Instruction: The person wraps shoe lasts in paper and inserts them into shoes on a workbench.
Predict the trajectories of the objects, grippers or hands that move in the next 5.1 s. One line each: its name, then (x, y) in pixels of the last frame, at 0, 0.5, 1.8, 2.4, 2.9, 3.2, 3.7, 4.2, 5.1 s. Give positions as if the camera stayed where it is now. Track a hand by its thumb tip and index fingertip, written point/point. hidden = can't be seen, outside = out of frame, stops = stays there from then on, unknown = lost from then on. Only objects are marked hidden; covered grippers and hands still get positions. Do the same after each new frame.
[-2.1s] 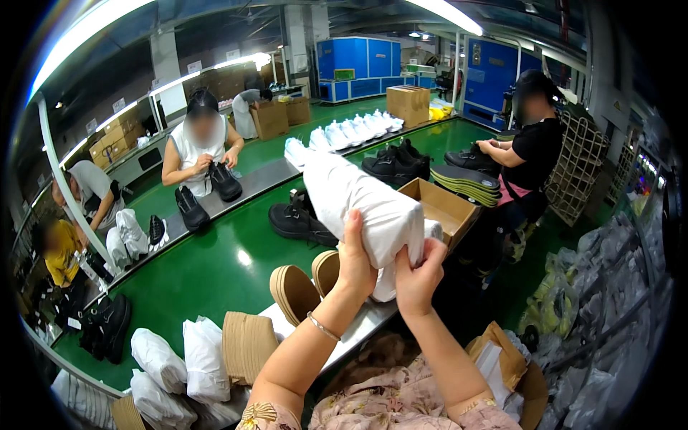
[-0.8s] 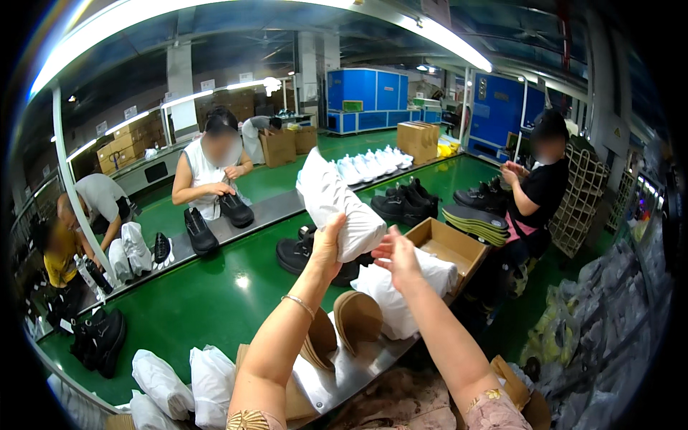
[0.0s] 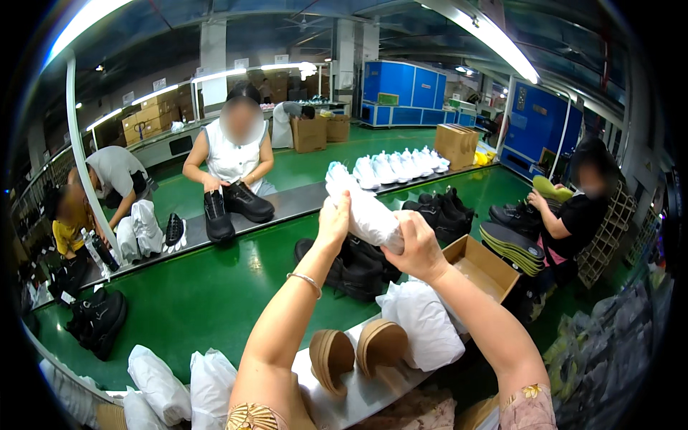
white paper-wrapped shoe form: (365, 213) (359, 220) (382, 236) (331, 259) (324, 267) (322, 267) stops
white paper-wrapped shoe form: hidden hidden hidden hidden hidden hidden (451, 296) (451, 296) (420, 223)
black sneaker: (344, 275) (344, 275) (344, 275) (332, 279) (329, 280) (326, 285) (324, 282) (316, 283) (316, 283)
left hand: (342, 191)/(339, 198) (315, 187)/(332, 192) (326, 224)/(314, 233) (313, 259)/(313, 251) (313, 259)/(315, 254) (309, 261)/(313, 257) (309, 258)/(305, 251) (353, 235)/(343, 224) (393, 183)/(401, 193)
right hand: (388, 245)/(398, 214) (375, 233)/(389, 213) (394, 248)/(407, 227) (334, 277)/(339, 258) (325, 280)/(328, 264) (319, 281)/(321, 266) (380, 234)/(377, 226) (483, 329)/(512, 303) (435, 264)/(465, 234)

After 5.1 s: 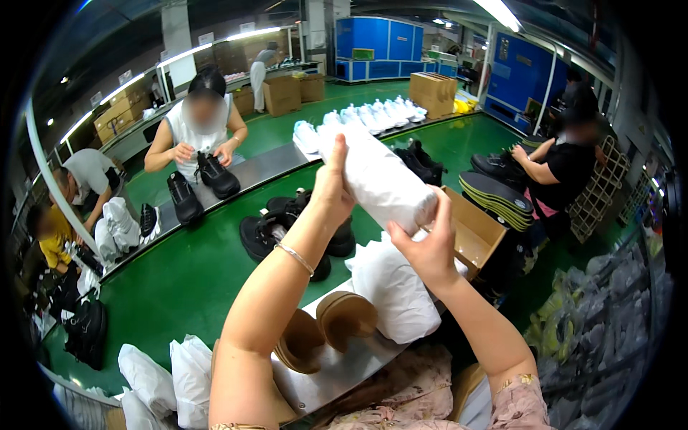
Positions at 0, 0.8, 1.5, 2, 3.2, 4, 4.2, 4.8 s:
white paper-wrapped shoe form: (378, 178) (332, 196) (308, 214) hidden hidden (295, 230) stops
brown cardboard shoe form: hidden hidden hidden hidden (348, 315) (353, 306) (352, 310) (390, 362)
black sneaker: (320, 223) (320, 223) (313, 234) (306, 235) stops
left hand: (339, 137)/(356, 147) (291, 171)/(296, 187) (300, 202)/(297, 204) (296, 205)/(292, 208) (408, 191)/(395, 158) (334, 291)/(347, 285) (334, 294)/(347, 287) (342, 296)/(345, 284)
right hand: (396, 225)/(429, 188) (348, 201)/(360, 186) (314, 220)/(316, 203) (307, 226)/(306, 218) (357, 328)/(359, 324) (337, 294)/(332, 303) (338, 298)/(334, 307) (428, 351)/(426, 358)

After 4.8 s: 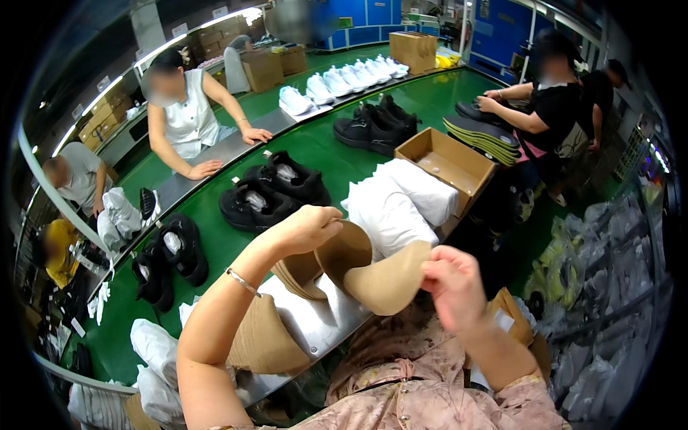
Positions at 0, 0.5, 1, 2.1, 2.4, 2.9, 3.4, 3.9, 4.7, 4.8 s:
brown cardboard shoe form: (389, 279) (475, 268) (440, 314) (432, 321) (434, 326) (437, 326) (438, 326) (435, 321) (425, 293) (424, 290)
white tissue paper sheet: hidden (504, 349) (504, 349) (504, 342) (504, 344) (498, 346) (520, 340) (527, 310) (478, 301) (476, 303)
left hand: (337, 227)/(339, 217) (450, 205)/(446, 199) (427, 291)/(425, 298) (422, 301)/(421, 308) (424, 306)/(422, 315) (429, 306)/(427, 315) (431, 307)/(429, 314) (431, 308)/(431, 312) (422, 305)/(421, 309) (425, 305)/(423, 308)
right hand: (425, 263)/(424, 270) (519, 210)/(517, 218) (525, 302)/(522, 304) (479, 330)/(482, 332) (488, 330)/(492, 334) (500, 340)/(499, 346) (530, 336)/(529, 342) (460, 339)/(462, 340) (422, 356)/(424, 361) (425, 362)/(426, 362)

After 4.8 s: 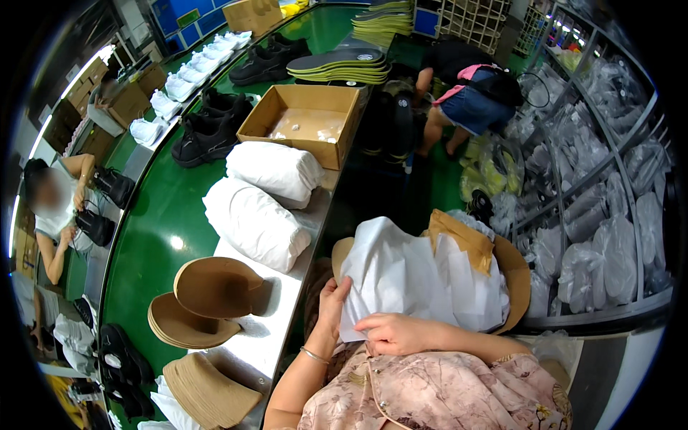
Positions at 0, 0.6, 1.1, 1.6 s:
brown cardboard shoe form: (343, 261) (359, 249) (371, 264) (374, 264)
white tissue paper sheet: (391, 274) (395, 289) (384, 280) (378, 279)
left hand: (349, 278)/(351, 280) (358, 278)/(363, 278) (349, 271)/(359, 270) (349, 265)/(360, 267)
right hand: (374, 345)/(377, 343) (388, 233)/(388, 229) (382, 240)/(380, 212) (380, 282)/(385, 227)

